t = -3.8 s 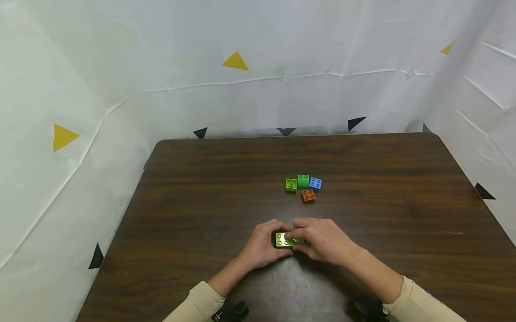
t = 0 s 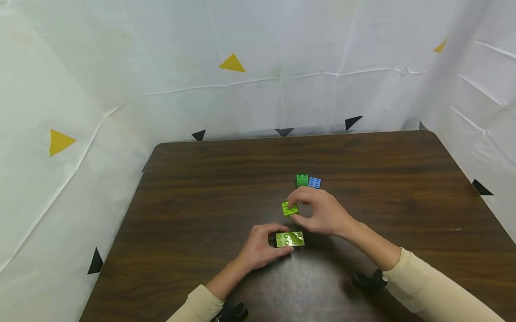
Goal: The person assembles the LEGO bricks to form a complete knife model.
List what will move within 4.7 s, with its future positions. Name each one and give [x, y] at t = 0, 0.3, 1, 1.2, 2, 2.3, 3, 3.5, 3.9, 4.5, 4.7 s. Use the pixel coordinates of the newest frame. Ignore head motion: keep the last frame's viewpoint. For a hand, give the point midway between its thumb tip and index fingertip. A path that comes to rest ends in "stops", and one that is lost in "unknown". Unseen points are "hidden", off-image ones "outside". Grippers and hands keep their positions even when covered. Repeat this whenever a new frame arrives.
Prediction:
lime green square brick: [289, 208] [293, 231] [290, 236] stops
right hand: [292, 213] [295, 235] [291, 239] [293, 239] [293, 241] [293, 241] [294, 241] [294, 242] [293, 242] [293, 242] [294, 236]

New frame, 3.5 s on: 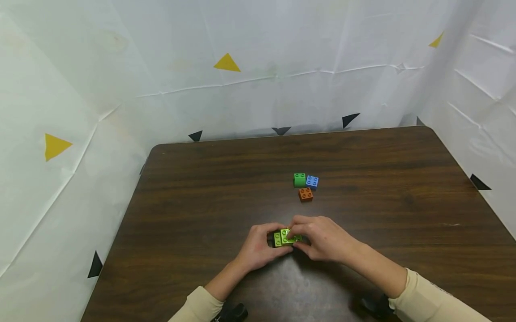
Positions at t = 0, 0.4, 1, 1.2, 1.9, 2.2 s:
right hand: [291, 241] [291, 241] [291, 241] [292, 235] [306, 193] [305, 194]

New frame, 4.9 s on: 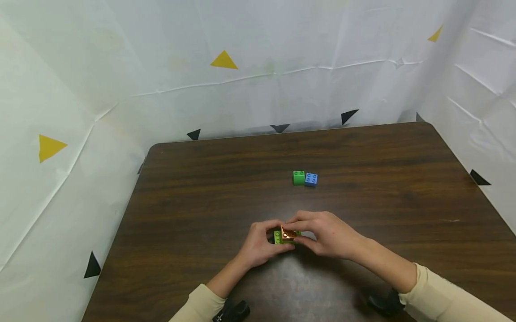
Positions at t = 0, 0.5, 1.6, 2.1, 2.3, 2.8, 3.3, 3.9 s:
right hand: [289, 232] [289, 233] [290, 233] [290, 234] [290, 234] [290, 234] [289, 234] [308, 199]

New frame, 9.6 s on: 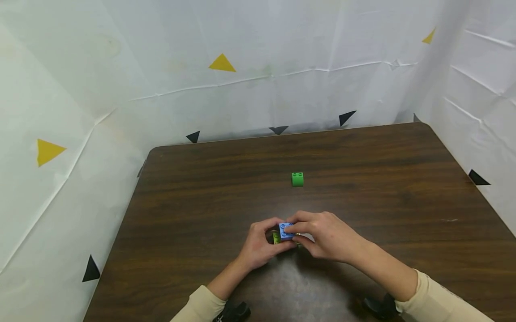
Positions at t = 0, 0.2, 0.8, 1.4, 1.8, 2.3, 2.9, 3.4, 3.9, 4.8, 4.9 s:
long lime green brick: [277, 238] [277, 238] [277, 239] [277, 238] [277, 238] [277, 237] [276, 238] [297, 237] stops
right hand: [289, 234] [289, 234] [289, 234] [289, 235] [290, 235] [292, 231] [297, 222] [303, 182] stops

